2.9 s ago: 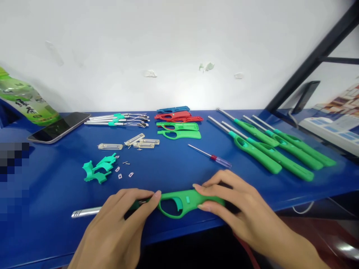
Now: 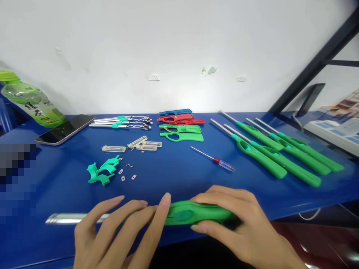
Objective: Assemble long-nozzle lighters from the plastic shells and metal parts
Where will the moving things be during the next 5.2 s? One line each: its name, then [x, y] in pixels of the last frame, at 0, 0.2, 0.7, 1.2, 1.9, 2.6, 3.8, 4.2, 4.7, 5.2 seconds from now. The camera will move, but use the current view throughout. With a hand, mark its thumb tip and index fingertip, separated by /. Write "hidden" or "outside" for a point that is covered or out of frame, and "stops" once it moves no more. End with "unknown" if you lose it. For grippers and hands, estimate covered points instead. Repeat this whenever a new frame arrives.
green lighter body with metal nozzle: [168, 219] [170, 218] [170, 228] [159, 218] [161, 207] [161, 207] [160, 207] [160, 207] [165, 209] [172, 205]
green lighter shell cover half: [192, 209] [190, 210] [189, 219] [187, 212] [191, 204] [191, 204] [191, 203] [192, 203] [195, 199] [218, 179]
right hand: [191, 225]/[190, 209] [194, 218]/[190, 208] [194, 224]/[186, 210] [197, 221]/[189, 206] [190, 213]/[181, 193] [190, 214]/[181, 197] [191, 214]/[182, 198] [192, 211]/[183, 196] [195, 209]/[187, 194] [221, 185]/[211, 169]

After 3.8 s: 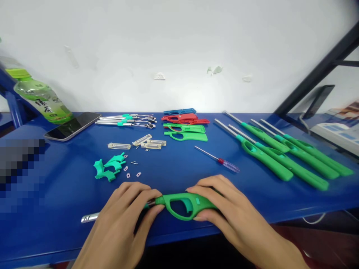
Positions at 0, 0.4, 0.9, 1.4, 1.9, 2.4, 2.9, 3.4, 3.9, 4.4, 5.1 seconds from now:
green lighter body with metal nozzle: [165, 204] [165, 204] [170, 206] [177, 203] stops
green lighter shell cover half: [196, 202] [197, 201] [200, 198] [224, 178] [206, 180] [206, 181] [206, 181] [205, 181] stops
left hand: [160, 202]/[162, 197] [162, 202]/[161, 197] [162, 201]/[160, 201] [157, 203]/[163, 197] [152, 206]/[166, 193] [142, 210]/[167, 198] [140, 216]/[167, 201] [154, 209]/[168, 202] [158, 202]/[170, 196] [143, 214]/[168, 203] [154, 204]/[171, 201]
right hand: [196, 212]/[187, 196] [196, 210]/[187, 195] [200, 207]/[192, 192] [226, 184]/[217, 169] [208, 187]/[201, 174] [206, 188]/[200, 174] [206, 187]/[199, 175] [204, 188]/[198, 175] stops

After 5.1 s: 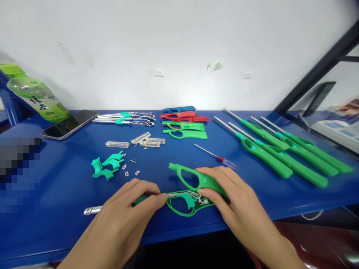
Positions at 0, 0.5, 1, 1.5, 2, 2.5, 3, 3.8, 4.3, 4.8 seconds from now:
green lighter shell cover half: [202, 179] [201, 180] [201, 180] [202, 179] [201, 180] [202, 180] [201, 179] [201, 180] [201, 181] [249, 172]
left hand: [153, 203]/[169, 200] [154, 198]/[169, 199] [156, 197]/[169, 200] [156, 202]/[172, 198] [153, 200]/[170, 196] [152, 200]/[171, 197] [144, 204]/[170, 199] [152, 206]/[174, 194] [159, 204]/[175, 198] [165, 207]/[174, 201]
right hand: [202, 186]/[195, 172] [202, 187]/[195, 173] [202, 186]/[195, 173] [202, 186]/[195, 172] [202, 187]/[195, 172] [201, 187]/[195, 173] [201, 187]/[195, 172] [201, 187]/[195, 173] [201, 188]/[194, 172] [246, 181]/[223, 168]

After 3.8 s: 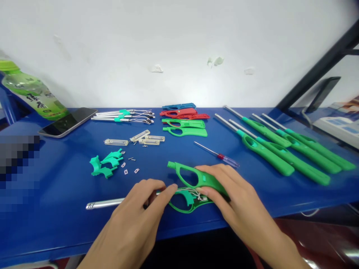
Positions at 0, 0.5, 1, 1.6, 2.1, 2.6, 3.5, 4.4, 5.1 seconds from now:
green lighter body with metal nozzle: [178, 198] [178, 198] [178, 197] [178, 196] [178, 195] [178, 195] [179, 198] [183, 196] [186, 196]
green lighter shell cover half: [201, 178] [201, 179] [250, 170] [218, 225] [213, 217] [212, 215] [209, 224] stops
left hand: [151, 204]/[174, 192] [159, 202]/[174, 196] [165, 206]/[174, 199] [158, 207]/[174, 195] [159, 206]/[175, 195] [161, 204]/[173, 205] [150, 216]/[173, 203] [162, 211]/[174, 201] [165, 214]/[182, 197]
right hand: [201, 185]/[194, 170] [201, 185]/[194, 170] [247, 179]/[223, 166] [202, 216]/[196, 210] [200, 211]/[189, 200] [206, 208]/[196, 204] [204, 212]/[195, 205] [205, 212]/[193, 206] [205, 212]/[201, 215]

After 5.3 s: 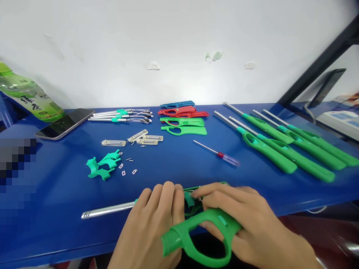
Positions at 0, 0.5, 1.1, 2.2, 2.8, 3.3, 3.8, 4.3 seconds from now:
green lighter body with metal nozzle: [187, 197] [186, 198] [185, 209] [188, 212] [188, 206] [187, 213] [184, 205] [184, 203]
green lighter shell cover half: [214, 228] [216, 225] [211, 194] [190, 197] [186, 183] [189, 200] [203, 207] [240, 207]
left hand: [168, 216]/[183, 197] [165, 213]/[180, 198] [167, 204]/[176, 198] [167, 202]/[177, 203] [171, 201]/[181, 197] [168, 204]/[177, 204] [168, 203]/[176, 206] [173, 207]/[178, 202]
right hand: [205, 211]/[199, 212] [210, 208]/[204, 210] [212, 190]/[197, 188] [198, 197]/[212, 198] [193, 194]/[198, 195] [204, 193]/[194, 203] [209, 199]/[193, 214] [221, 203]/[202, 192]

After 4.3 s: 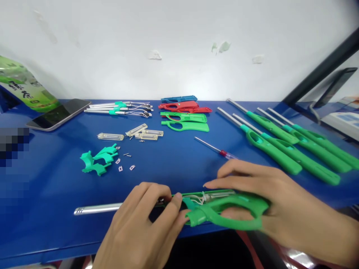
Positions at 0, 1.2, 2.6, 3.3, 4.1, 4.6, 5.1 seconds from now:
green lighter body with metal nozzle: [185, 202] [184, 205] [165, 208] [166, 206] [168, 200] [170, 199] [170, 204]
green lighter shell cover half: [244, 208] [247, 187] [198, 207] [198, 204] [200, 197] [197, 195] [188, 196]
left hand: [172, 206]/[178, 201] [173, 210]/[184, 193] [146, 207]/[166, 198] [134, 209]/[166, 195] [145, 203]/[172, 189] [153, 199]/[171, 185] [153, 202]/[170, 194]
right hand: [224, 204]/[203, 191] [255, 201]/[231, 173] [197, 222]/[187, 189] [200, 182]/[215, 206] [193, 199]/[195, 187] [193, 213]/[179, 188] [179, 197]/[181, 199]

